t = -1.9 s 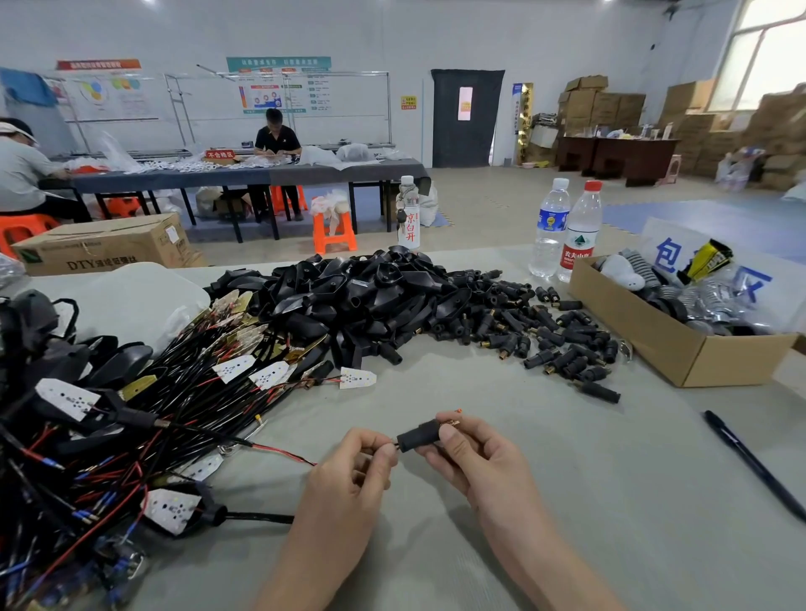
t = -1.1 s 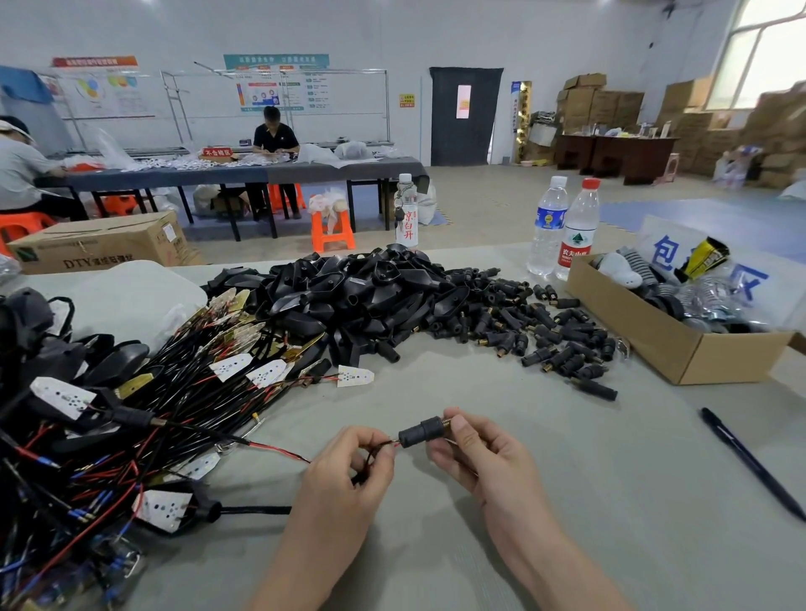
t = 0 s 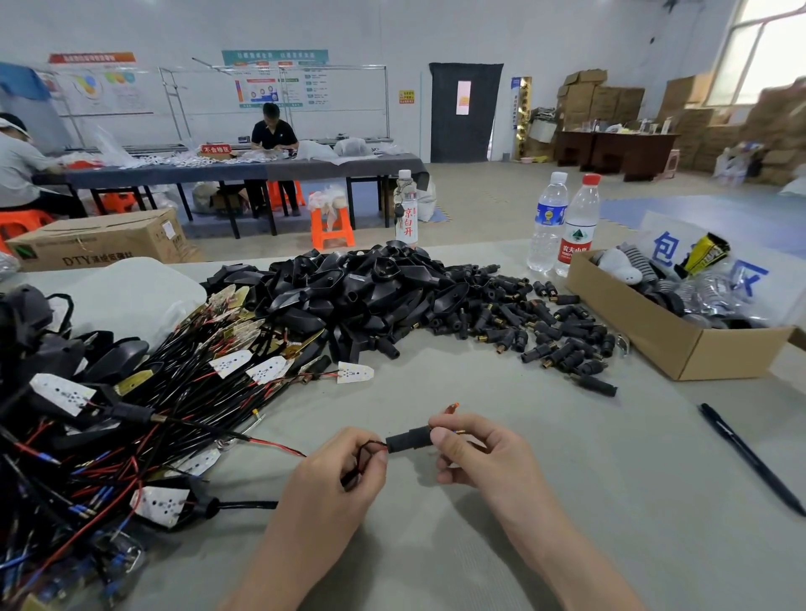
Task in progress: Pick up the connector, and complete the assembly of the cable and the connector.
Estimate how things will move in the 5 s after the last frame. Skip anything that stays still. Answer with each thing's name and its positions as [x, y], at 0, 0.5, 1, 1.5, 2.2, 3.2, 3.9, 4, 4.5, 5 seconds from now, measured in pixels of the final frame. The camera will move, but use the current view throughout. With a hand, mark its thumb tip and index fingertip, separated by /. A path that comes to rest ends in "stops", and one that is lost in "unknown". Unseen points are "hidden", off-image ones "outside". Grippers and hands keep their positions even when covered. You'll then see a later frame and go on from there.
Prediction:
black cylindrical connector: [411, 440] [416, 438] [415, 442] [414, 443] [405, 450] [391, 440] [445, 433] [443, 433] [446, 415] [423, 434]
cable with black housing and white LED board: [201, 506] [207, 505] [209, 504] [209, 503] [211, 506] [208, 502] [257, 495] stops
left hand: [380, 459]/[382, 462] [386, 447]/[381, 444] [390, 462]/[384, 465] [386, 453]/[387, 455] [407, 464]/[406, 453] [389, 445]/[390, 443] [392, 478]/[393, 474] [387, 472]/[391, 473] [383, 447]/[390, 442] [386, 445]/[390, 440]
right hand: [431, 434]/[426, 424] [448, 432]/[434, 423] [452, 428]/[437, 421] [456, 424]/[440, 422] [449, 421]/[440, 414] [457, 413]/[442, 414] [497, 399]/[486, 400] [497, 399]/[486, 396] [465, 416]/[446, 400] [443, 429]/[421, 414]

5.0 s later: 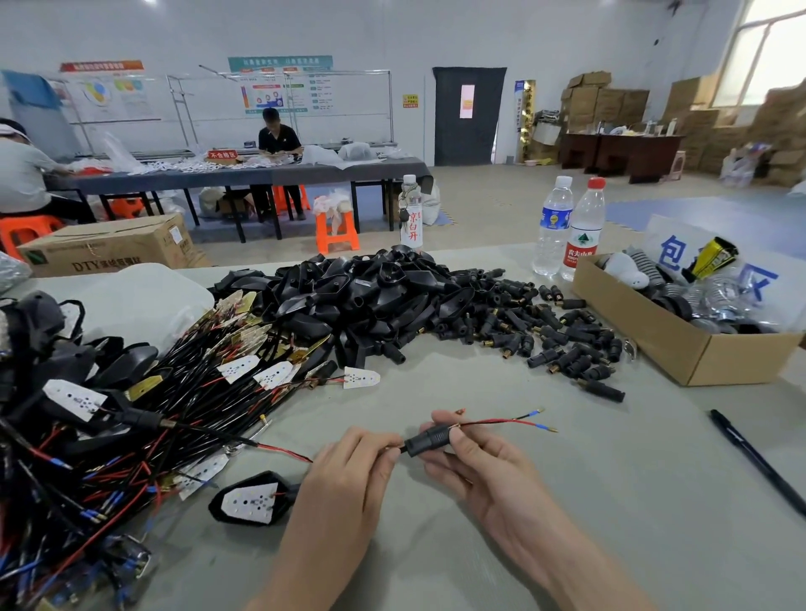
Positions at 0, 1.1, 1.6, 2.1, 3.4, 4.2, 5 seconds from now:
black cylindrical connector: [429, 440] [420, 447] [407, 441] [400, 453] [424, 437] [423, 440] [426, 444]
cable with black housing and white LED board: [267, 499] [290, 486] [293, 472] [372, 464] [377, 450] [378, 454] [377, 462]
left hand: [393, 450]/[397, 445] [413, 469]/[413, 441] [390, 451]/[385, 446] [388, 462]/[385, 461] [391, 460]/[392, 432] [396, 460]/[392, 428] [399, 466]/[401, 441]
right hand: [450, 435]/[428, 420] [437, 435]/[422, 427] [492, 406]/[464, 412] [582, 396]/[557, 392] [454, 421]/[442, 423] [436, 447]/[429, 422] [443, 448]/[435, 433]

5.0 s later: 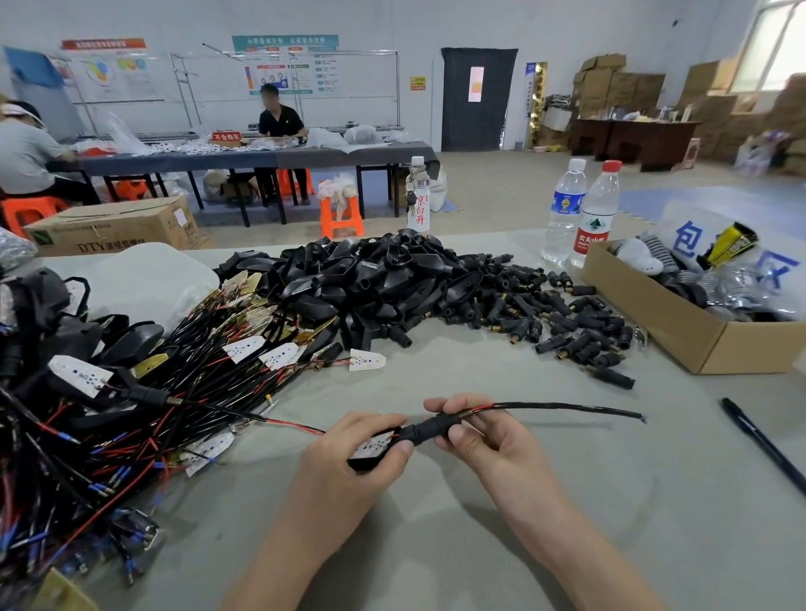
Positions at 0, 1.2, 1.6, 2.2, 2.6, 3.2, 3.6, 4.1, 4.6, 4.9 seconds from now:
black cylindrical connector: [433, 427] [434, 433] [429, 436] [427, 427] [408, 412] [80, 318] hidden hidden hidden hidden
cable with black housing and white LED board: [384, 443] [386, 446] [383, 449] [387, 440] [364, 422] [12, 297] hidden hidden hidden hidden
red and black cable with LED board: hidden hidden hidden hidden hidden hidden hidden hidden [229, 341] [234, 217]
left hand: [406, 447]/[409, 423] [414, 451]/[399, 407] [414, 455]/[404, 415] [411, 444]/[398, 412] [390, 425]/[356, 378] [128, 316]/[157, 347] outside [253, 376]/[268, 372] [258, 330]/[263, 334] [238, 216]/[247, 212]
right hand: [451, 431]/[443, 416] [444, 439]/[427, 427] [448, 420]/[416, 414] [463, 413]/[450, 409] [450, 402]/[436, 396] [154, 464]/[104, 416] [264, 420]/[204, 353] [357, 417]/[327, 385] [414, 410]/[388, 380] [421, 403]/[395, 372]

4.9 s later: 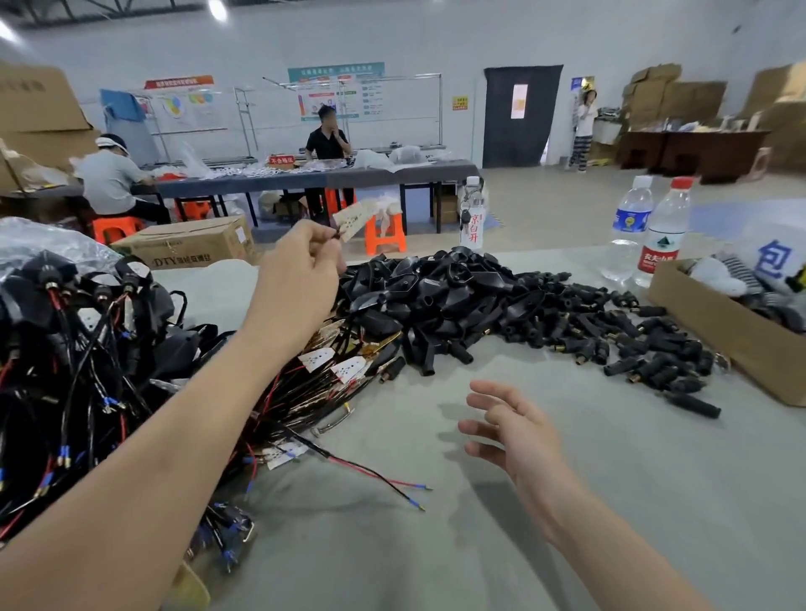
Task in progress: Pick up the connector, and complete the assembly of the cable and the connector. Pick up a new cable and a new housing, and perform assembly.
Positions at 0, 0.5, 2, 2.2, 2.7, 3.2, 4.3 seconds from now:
red and black cable with LED board: [330, 239] [362, 229] [431, 373] [392, 389] [362, 380] [364, 386] [396, 408]
black plastic housing: hidden hidden hidden hidden [453, 340] [439, 349] [511, 399]
left hand: [333, 238]/[341, 235] [373, 230]/[382, 231] [429, 407]/[445, 391] [416, 404]/[426, 402] [392, 389]/[403, 376] [392, 385]/[405, 382] [443, 414]/[438, 410]
right hand: [494, 420]/[468, 388] [343, 418]/[332, 385] [414, 386]/[409, 379] [461, 393]/[448, 383] [511, 357]/[503, 343] [425, 353]/[439, 345] [523, 409]/[513, 405]

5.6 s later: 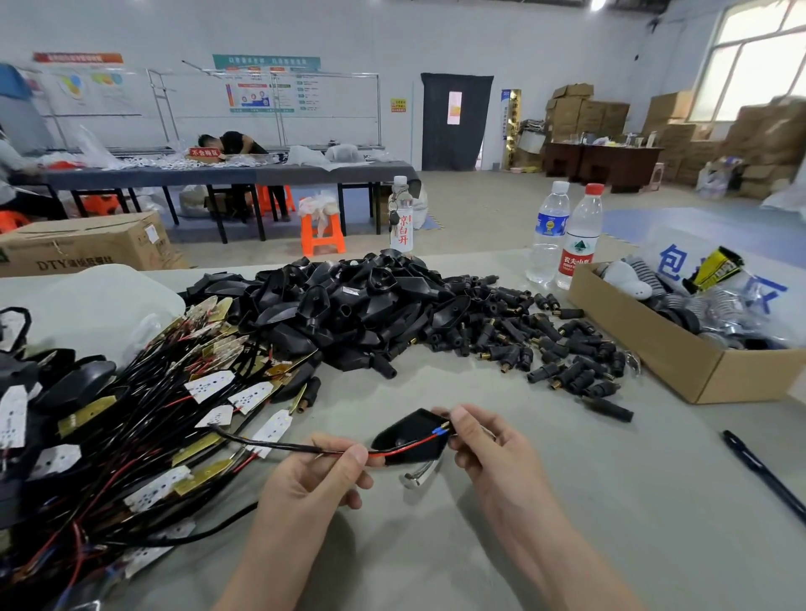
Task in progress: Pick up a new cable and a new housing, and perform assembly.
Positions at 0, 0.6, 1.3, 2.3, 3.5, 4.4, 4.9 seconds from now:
red and black cable with LED board: [302, 447] [307, 449] [303, 455] [324, 444] [333, 442] [396, 412] [413, 431]
black plastic housing: [411, 437] [405, 432] [384, 445] [357, 459] [357, 469] [422, 428] [381, 466]
left hand: [360, 459]/[359, 457] [359, 458]/[356, 457] [373, 460]/[367, 459] [380, 459]/[357, 432] [355, 441]/[364, 432] [315, 426]/[334, 431] [354, 453]/[363, 437]
right hand: [453, 417]/[447, 410] [456, 412]/[447, 405] [432, 427]/[424, 413] [460, 406]/[444, 400] [411, 431]/[396, 428] [478, 403]/[464, 399] [433, 421]/[429, 410]

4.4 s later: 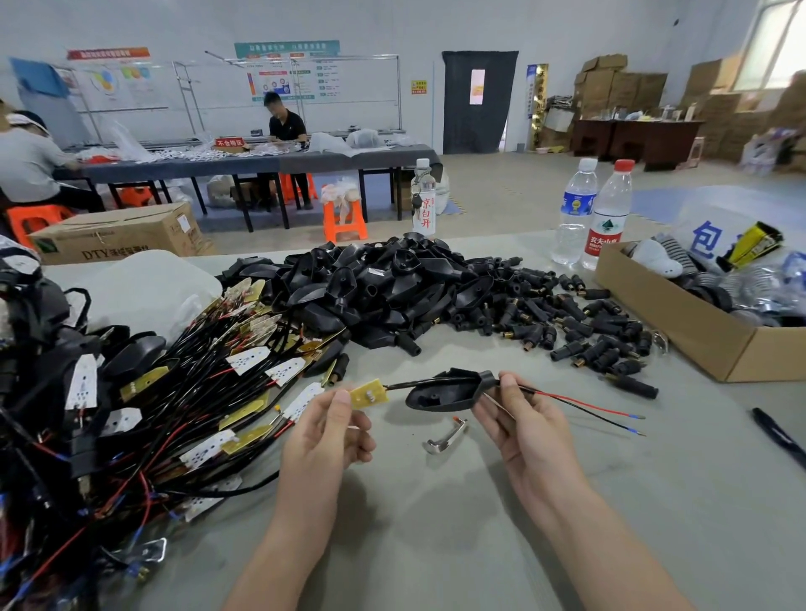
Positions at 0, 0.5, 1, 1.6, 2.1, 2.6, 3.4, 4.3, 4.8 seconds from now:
red and black cable with LED board: [422, 383] [438, 401] [446, 405] [446, 407] [447, 399] [443, 401] [331, 457] [356, 425] [352, 448]
black plastic housing: [448, 392] [412, 421] [410, 424] [409, 426] [404, 414] [397, 413] [249, 455] [224, 467] [217, 471]
black cylindrical connector: hidden hidden hidden hidden hidden hidden [626, 361] [566, 350] [532, 366]
left hand: [347, 393]/[364, 399] [383, 420]/[391, 405] [392, 417]/[404, 411] [395, 423]/[395, 402] [389, 417]/[396, 406] [376, 417]/[378, 407] [422, 433]/[429, 407] [385, 417]/[388, 409] [396, 423]/[394, 418]
right hand: [500, 376]/[487, 373] [457, 392]/[453, 382] [454, 397]/[446, 390] [457, 398]/[449, 391] [464, 388]/[452, 385] [450, 397]/[431, 388] [420, 411]/[395, 416] [574, 360]/[564, 332] [524, 374]/[515, 360]

